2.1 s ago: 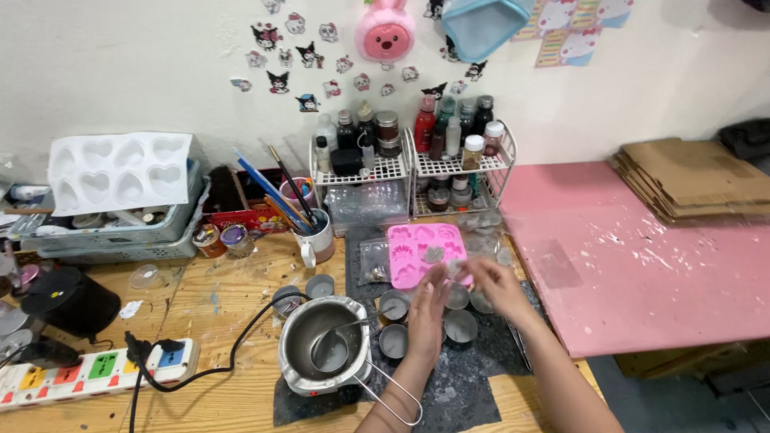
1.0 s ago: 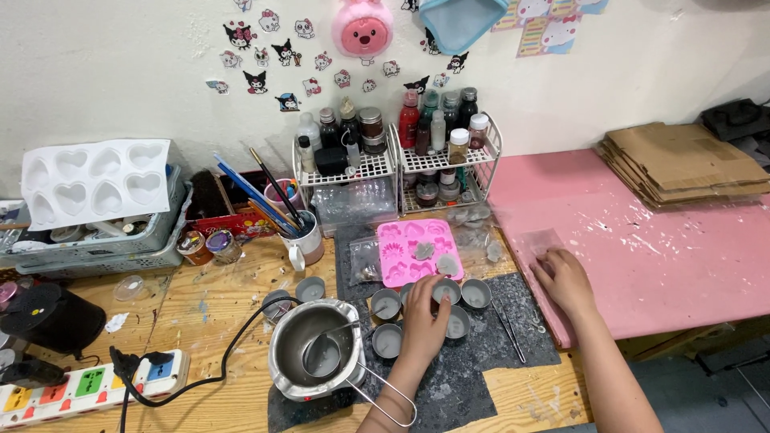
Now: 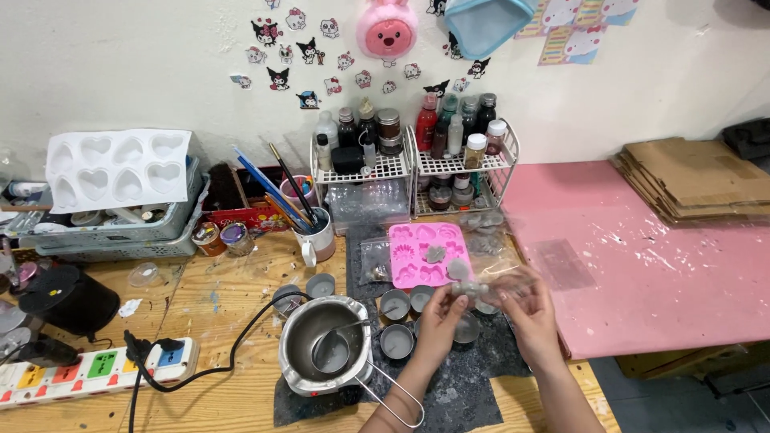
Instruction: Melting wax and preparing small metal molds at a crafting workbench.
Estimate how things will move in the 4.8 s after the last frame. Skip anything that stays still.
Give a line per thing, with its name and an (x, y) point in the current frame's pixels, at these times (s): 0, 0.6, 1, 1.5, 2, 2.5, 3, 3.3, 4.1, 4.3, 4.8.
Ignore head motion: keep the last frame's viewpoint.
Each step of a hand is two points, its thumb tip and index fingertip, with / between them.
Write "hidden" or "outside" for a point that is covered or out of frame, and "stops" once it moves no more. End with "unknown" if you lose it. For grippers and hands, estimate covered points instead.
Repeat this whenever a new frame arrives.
small clear plastic bag: (484, 291) (457, 312) (453, 314) (430, 300) (419, 300) (410, 297) (409, 299) (411, 298) (430, 287) (527, 263) (574, 266)
gray molded wax piece: (474, 290) (457, 321) (455, 327) (482, 322) (424, 255) (440, 249) (447, 227) (444, 243) (428, 232) stops
left hand: (463, 298)/(466, 289) (482, 358)/(457, 274) (474, 336)/(461, 276) (419, 286)/(422, 269) (414, 291)/(424, 275) (398, 293)/(399, 276) (406, 290)/(412, 278) (404, 291)/(414, 277) (412, 287)/(422, 273) (446, 294)/(446, 277) (448, 296)/(448, 280)
right hand: (502, 293)/(508, 271) (482, 328)/(465, 312) (473, 330)/(453, 326) (488, 328)/(485, 313) (433, 261)/(429, 253) (453, 253)/(449, 246) (458, 229)/(457, 224) (458, 245)/(458, 241) (449, 267)/(445, 268) (519, 268)/(516, 255) (579, 269)/(589, 255)

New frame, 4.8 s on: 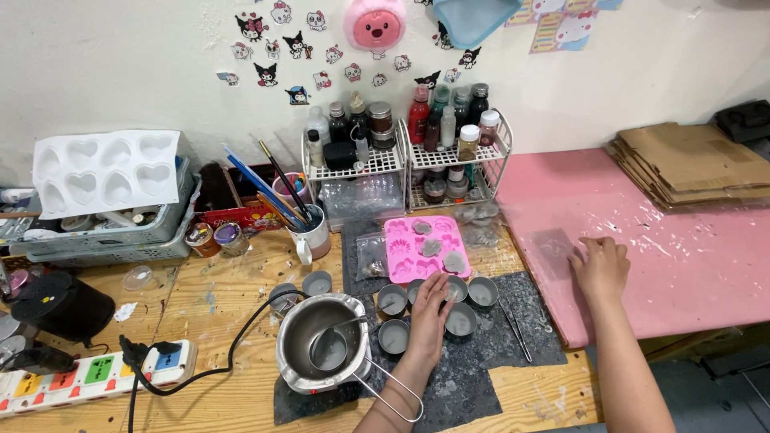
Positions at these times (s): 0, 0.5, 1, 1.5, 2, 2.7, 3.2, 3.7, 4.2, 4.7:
small clear plastic bag: (480, 233) (475, 229) (477, 253) (469, 283) (488, 236) (549, 252) stops
gray butterfly wax piece: (481, 237) (474, 232) (481, 261) (474, 291) (444, 290) (446, 292) (444, 290) (440, 290) (402, 265) (400, 262)
left hand: (440, 288)/(440, 273) (451, 296)/(453, 286) (430, 276)/(420, 256) (456, 290)/(451, 290) (446, 282)/(456, 276) (443, 284)/(454, 284) (440, 283)/(451, 280) (433, 284)/(436, 282) (411, 285)/(407, 276) (423, 282)/(424, 275)
right hand: (569, 257)/(579, 243) (470, 225)/(467, 211) (503, 251)/(498, 243) (486, 260)/(483, 251) (505, 228)/(504, 226) (566, 262)/(572, 269) (576, 273)/(577, 264) (488, 281)/(485, 266) (411, 255)/(410, 248) (502, 216)/(497, 208)

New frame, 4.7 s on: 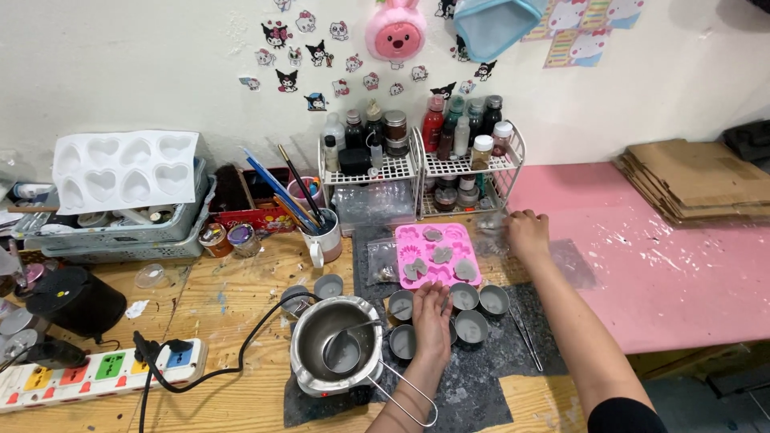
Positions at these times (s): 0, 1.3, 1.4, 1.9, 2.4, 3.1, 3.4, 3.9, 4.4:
small clear plastic bag: (493, 236) (495, 295) (494, 298) (476, 290) (479, 289) (497, 294) (497, 296) (491, 280) (487, 300)
gray flower wax piece: (491, 231) (495, 299) (494, 299) (478, 286) (480, 285) (500, 287) (500, 292) (493, 293) (489, 300)
left hand: (432, 291)/(432, 284) (489, 327)/(449, 268) (493, 331)/(457, 270) (484, 317)/(454, 277) (447, 291)/(475, 290) (455, 295)/(464, 306) (477, 306)/(491, 302) (476, 307)/(481, 298) (471, 307)/(473, 297)
right hand: (512, 228)/(507, 220) (518, 285)/(522, 266) (508, 280)/(508, 261) (464, 304)/(477, 251) (462, 297)/(474, 252) (497, 290)/(504, 260) (504, 296)/(505, 255) (524, 280)/(508, 251) (505, 282)/(498, 269)

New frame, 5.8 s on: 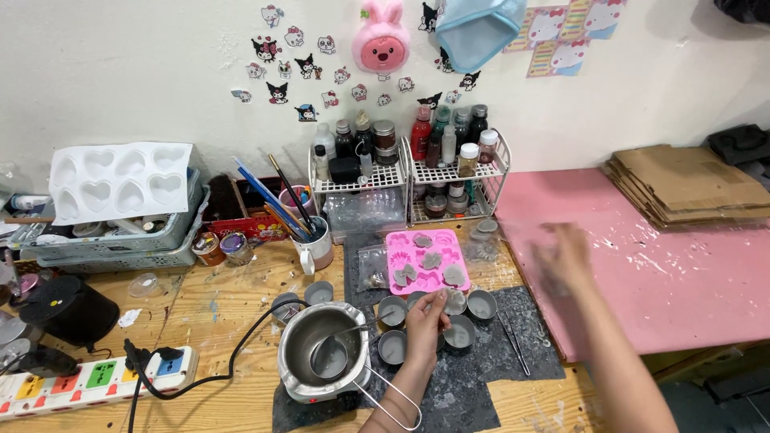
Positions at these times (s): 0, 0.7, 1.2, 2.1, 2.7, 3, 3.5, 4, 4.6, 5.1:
small clear plastic bag: (485, 230) (485, 230) (477, 224) (445, 295) (441, 315) (444, 324) (453, 326) (450, 321) (439, 310) (442, 303)
gray flower wax piece: (443, 300) (397, 248) (392, 254) stops
round gray wax piece: (487, 225) (487, 225) (479, 221) (445, 287) (441, 312) (442, 321) (452, 319) (446, 315) (440, 309) (447, 306)
left hand: (443, 293)/(446, 294) (408, 291)/(412, 278) (455, 304)/(457, 293) (446, 304)/(437, 277) (446, 326)/(438, 289) (454, 333)/(451, 292) (438, 321)/(455, 294) (427, 316)/(448, 288) (416, 307)/(433, 284) (434, 303)/(430, 284)
right hand: (528, 245)/(540, 228) (404, 250)/(403, 239) (501, 236)/(499, 215) (465, 303)/(460, 297) (473, 319)/(450, 312) (468, 332)/(441, 324) (468, 330)/(449, 314) (457, 326)/(445, 313) (454, 324)/(446, 311) (455, 322)/(459, 307)

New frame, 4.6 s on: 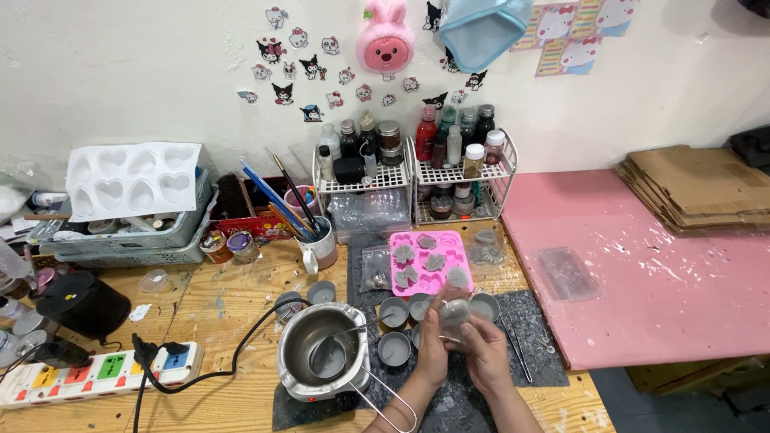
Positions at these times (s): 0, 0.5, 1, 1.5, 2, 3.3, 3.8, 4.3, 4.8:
small clear plastic bag: (452, 313) (456, 305) (456, 314) (446, 313) (443, 303) (575, 276) (567, 275) stops
small clear plastic bag: (486, 245) (486, 245) (486, 245) (486, 245) (486, 245) (486, 245) (485, 245) (452, 291) (451, 299)
round gray wax piece: (454, 312) (460, 308) (464, 314) (482, 326) (470, 255) (453, 255) stops
gray swirled wax piece: (485, 237) (485, 237) (485, 237) (485, 237) (485, 237) (485, 237) (481, 241) (454, 286) (448, 293)
left hand: (428, 309)/(447, 285) (447, 305)/(444, 285) (438, 301)/(437, 296) (430, 299)/(423, 287) (421, 295)/(413, 290) (460, 314)/(458, 301) (467, 316)/(457, 294) (455, 307)/(430, 277) (443, 304)/(427, 287)
right hand: (467, 326)/(459, 313) (468, 325)/(473, 310) (468, 328)/(467, 314) (497, 340)/(497, 328) (479, 265)/(478, 254) (524, 262)/(527, 243) (509, 246)/(504, 242) (492, 305)/(485, 292) (474, 317)/(483, 297)

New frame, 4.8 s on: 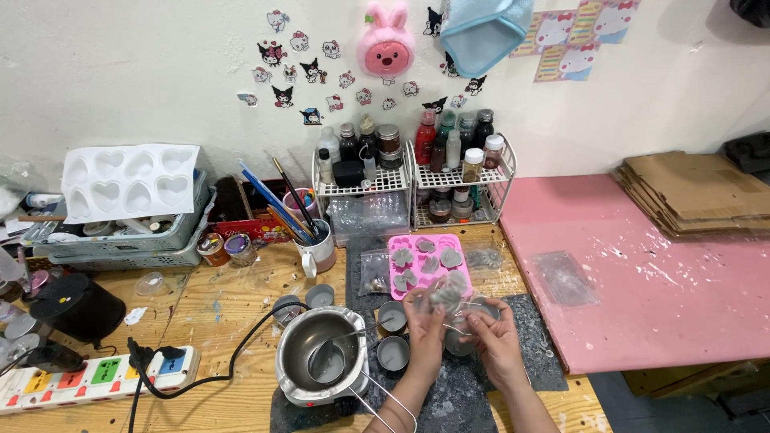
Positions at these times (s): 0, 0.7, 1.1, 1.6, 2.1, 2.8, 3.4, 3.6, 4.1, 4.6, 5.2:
small clear plastic bag: (449, 301) (449, 300) (453, 308) (453, 309) (454, 311) (452, 312) (438, 303) (438, 304) (388, 286) (440, 284) (558, 268)
gray swirled wax piece: (446, 295) (444, 295) (451, 299) (450, 302) (454, 309) (467, 313) (481, 305) (487, 301) (434, 270) stops
left hand: (441, 306)/(425, 289) (426, 297)/(417, 280) (433, 296)/(425, 277) (430, 297)/(429, 281) (434, 299)/(436, 290) (450, 306)/(457, 293) (417, 297)/(424, 287) (411, 294)/(415, 280) (387, 297)/(380, 286) (433, 291)/(428, 273) (455, 309)/(456, 295)
right hand: (473, 319)/(482, 299) (488, 315)/(485, 299) (486, 319)/(478, 308) (490, 323)/(480, 312) (466, 331)/(467, 313) (478, 324)/(463, 311) (489, 310)/(476, 303) (498, 308)/(489, 302) (449, 282)/(443, 269) (468, 287)/(465, 269) (565, 273)/(582, 256)

